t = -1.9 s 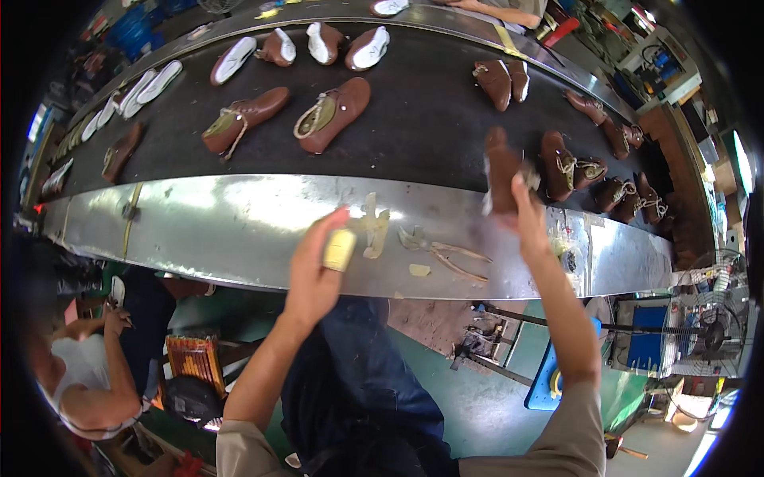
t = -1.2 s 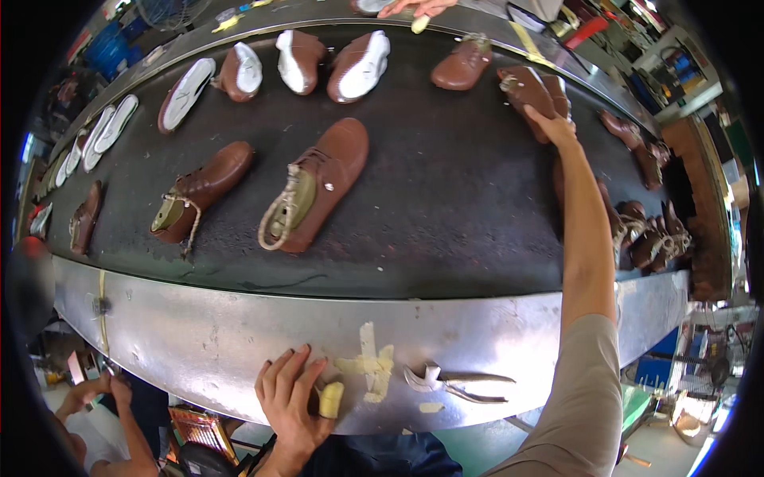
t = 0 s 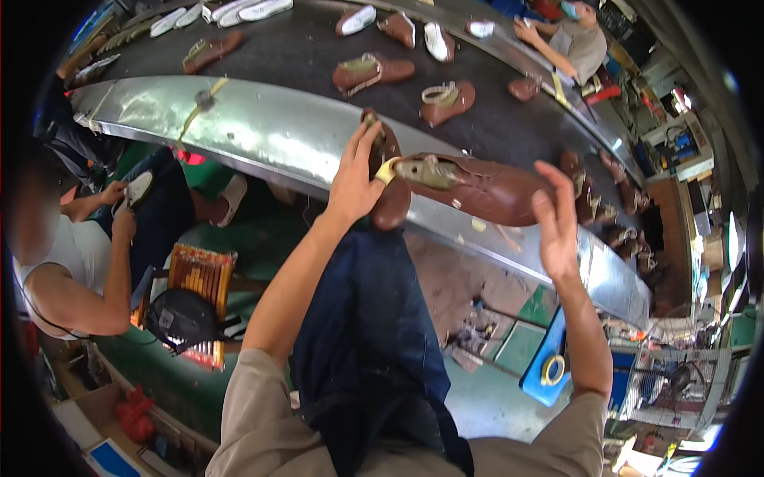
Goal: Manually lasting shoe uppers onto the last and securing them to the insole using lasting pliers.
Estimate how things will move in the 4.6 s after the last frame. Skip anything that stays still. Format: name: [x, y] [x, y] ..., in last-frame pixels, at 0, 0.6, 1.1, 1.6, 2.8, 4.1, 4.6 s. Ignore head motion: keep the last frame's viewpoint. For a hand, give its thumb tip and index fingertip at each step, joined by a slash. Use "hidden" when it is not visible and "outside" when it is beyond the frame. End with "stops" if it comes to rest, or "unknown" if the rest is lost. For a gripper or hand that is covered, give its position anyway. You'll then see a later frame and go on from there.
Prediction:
metal lasting pliers: [499, 231] [499, 231] [483, 239] [409, 338] [412, 314] [430, 311] [405, 310]
brown leather shoe on last: [472, 188] [426, 312] [365, 309] [373, 310] [392, 309] [403, 313] [393, 316]
brown leather shoe on last: [386, 173] [398, 196] stops
left hand: [381, 174]/[379, 128] [398, 275]/[408, 269] [346, 278]/[353, 281] [356, 287]/[360, 280] [377, 285]/[376, 268] [390, 298]/[388, 270] [371, 291]/[381, 267]
right hand: [534, 193]/[534, 167] [441, 241]/[438, 224] [477, 257]/[473, 255] [419, 353]/[423, 343] [419, 319]/[403, 319] [435, 304]/[418, 323] [400, 321]/[406, 322]

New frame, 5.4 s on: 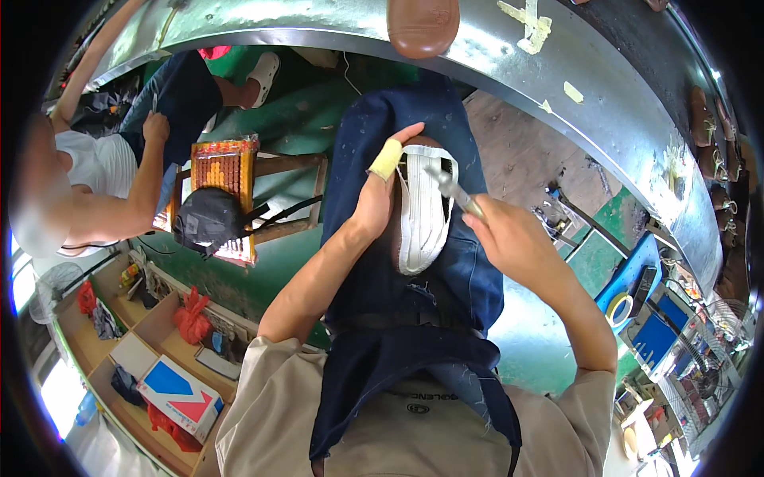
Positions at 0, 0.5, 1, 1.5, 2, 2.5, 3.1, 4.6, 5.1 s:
metal lasting pliers: [458, 194] [448, 226] [444, 221] [433, 224] [434, 189] [447, 253] [478, 192] [417, 212] [419, 233]
brown leather shoe on last: [423, 207] [429, 213] [433, 207] [422, 205] [419, 212] [422, 212] [464, 232] [410, 192] [410, 201]
left hand: [397, 144]/[423, 130] [400, 191]/[407, 157] [403, 163]/[387, 145] [409, 198]/[396, 152] [410, 211]/[392, 151] [417, 232]/[398, 157] [413, 233]/[407, 164] [395, 198]/[393, 169] [394, 200]/[393, 176]
right hand: [461, 219]/[474, 214] [469, 242]/[477, 236] [457, 246]/[474, 241] [429, 244]/[439, 249] [441, 211]/[454, 213] [455, 273]/[473, 272] [490, 212]/[469, 225] [417, 229]/[434, 227] [440, 250]/[456, 240]

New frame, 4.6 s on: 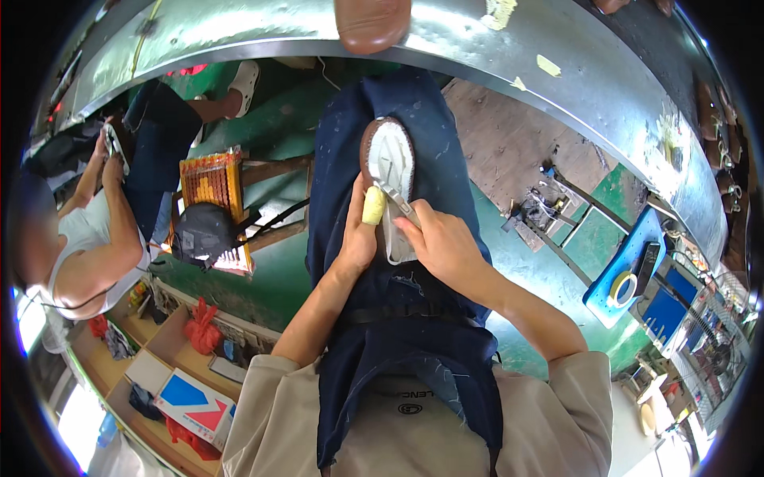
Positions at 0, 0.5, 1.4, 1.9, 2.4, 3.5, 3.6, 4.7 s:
metal lasting pliers: [400, 204] [403, 225] [451, 250] [412, 188] [444, 178] [526, 84] [482, 117] [462, 179]
brown leather shoe on last: [372, 24] [372, 24] [372, 24] [372, 24] [372, 24] [306, 9] [303, 113] [402, 188]
left hand: [377, 192]/[374, 162] [377, 194]/[374, 169] [413, 235]/[357, 169] [378, 167]/[388, 154] [406, 174]/[387, 147] [248, 48]/[241, 9] [181, 79]/[231, 34] [400, 163]/[392, 116]
right hand: [401, 221]/[420, 217] [426, 241]/[442, 228] [455, 258]/[468, 265] [414, 214]/[427, 220] [440, 195]/[440, 192] [514, 102]/[508, 81] [477, 142]/[471, 120] [455, 195]/[442, 182]

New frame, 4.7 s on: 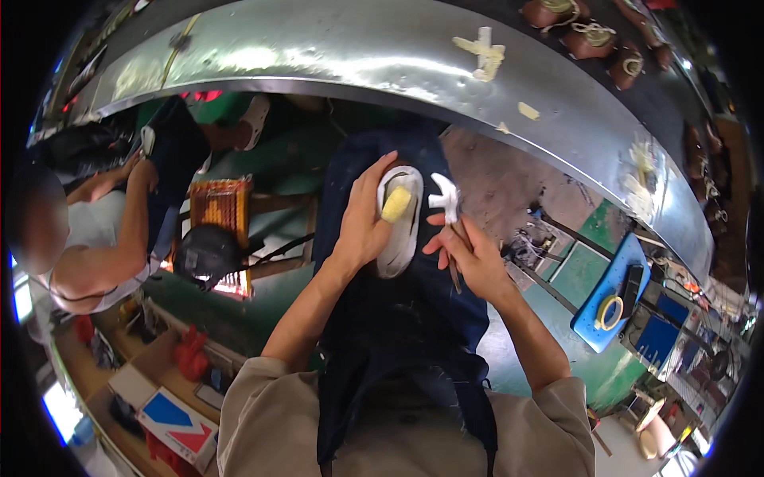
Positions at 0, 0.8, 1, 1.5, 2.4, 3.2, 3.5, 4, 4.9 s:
metal lasting pliers: [450, 215] [428, 183] [410, 177] [408, 219] [412, 215] [417, 179] [418, 206] [414, 223] [423, 231]
brown leather shoe on last: [398, 222] [391, 218] [390, 221] [385, 218] [383, 227] [385, 229] [389, 220] [402, 225] [401, 221]
left hand: [395, 201]/[390, 159] [389, 194]/[389, 157] [385, 194]/[387, 158] [378, 193]/[378, 162] [368, 192]/[371, 169] [375, 197]/[378, 166] [361, 205]/[379, 165] [377, 222]/[386, 187] [375, 194]/[374, 178]
right hand: [444, 229]/[432, 219] [416, 205]/[426, 182] [416, 189]/[418, 170] [408, 227]/[396, 229] [399, 224]/[409, 225] [408, 209]/[423, 206] [424, 224]/[433, 220] [428, 247]/[436, 238] [423, 250]/[436, 244]

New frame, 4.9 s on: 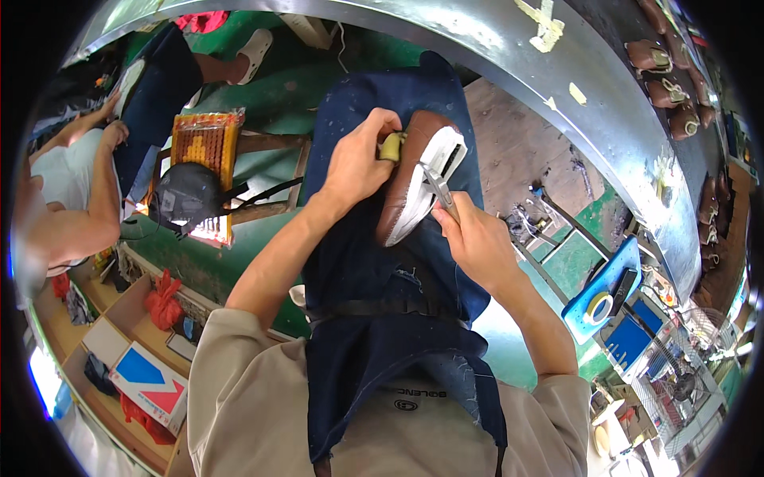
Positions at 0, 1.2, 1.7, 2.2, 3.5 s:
metal lasting pliers: [441, 193] [422, 164] [424, 183] [476, 185] [448, 200]
left hand: [389, 144]/[392, 126] [398, 200]/[386, 128] [409, 208]/[385, 124] [386, 157]/[393, 138] [407, 199]/[373, 140]
right hand: [438, 214]/[452, 210] [417, 181]/[432, 178] [425, 200]/[437, 199] [464, 192]/[453, 191] [441, 227]/[457, 231]

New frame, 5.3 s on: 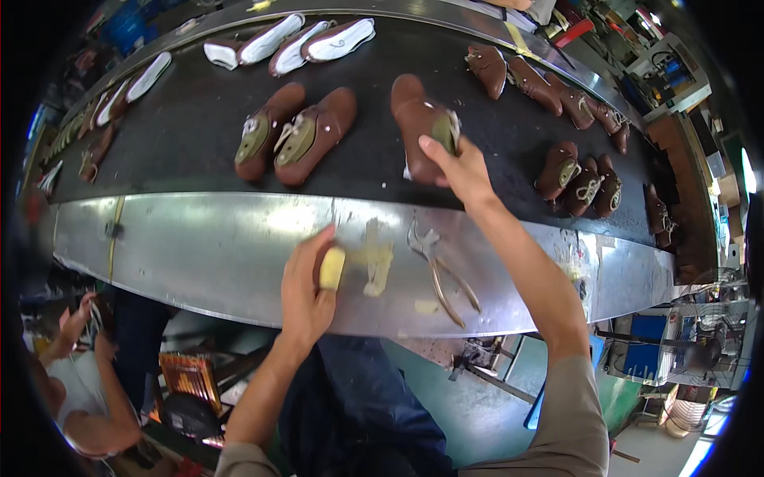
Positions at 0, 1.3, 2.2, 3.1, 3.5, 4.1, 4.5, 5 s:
metal lasting pliers: [438, 267] [438, 267] hidden [413, 346] [389, 364] [393, 370] [371, 395] [361, 395]
brown leather shoe on last: [424, 129] [449, 61] [449, 61] hidden hidden hidden hidden hidden
brown leather shoe on last: [486, 70] [356, 219] [287, 266] [286, 326] stops
brown leather shoe on last: [535, 85] [561, 91] [478, 255] [326, 398] [333, 421] [335, 434] stops
left hand: [335, 268]/[330, 226] [356, 280]/[317, 252] [292, 326]/[255, 301] [303, 366]/[340, 356] [338, 366]/[318, 339] [338, 387]/[332, 359] [334, 388]/[330, 365] [325, 389]/[328, 367]
right hand: [428, 147]/[432, 151] [569, 117]/[582, 108] [570, 299]/[548, 274] [409, 361]/[412, 354] [372, 379]/[378, 361] [383, 387]/[383, 377] [367, 410]/[373, 406] [367, 406]/[376, 398]

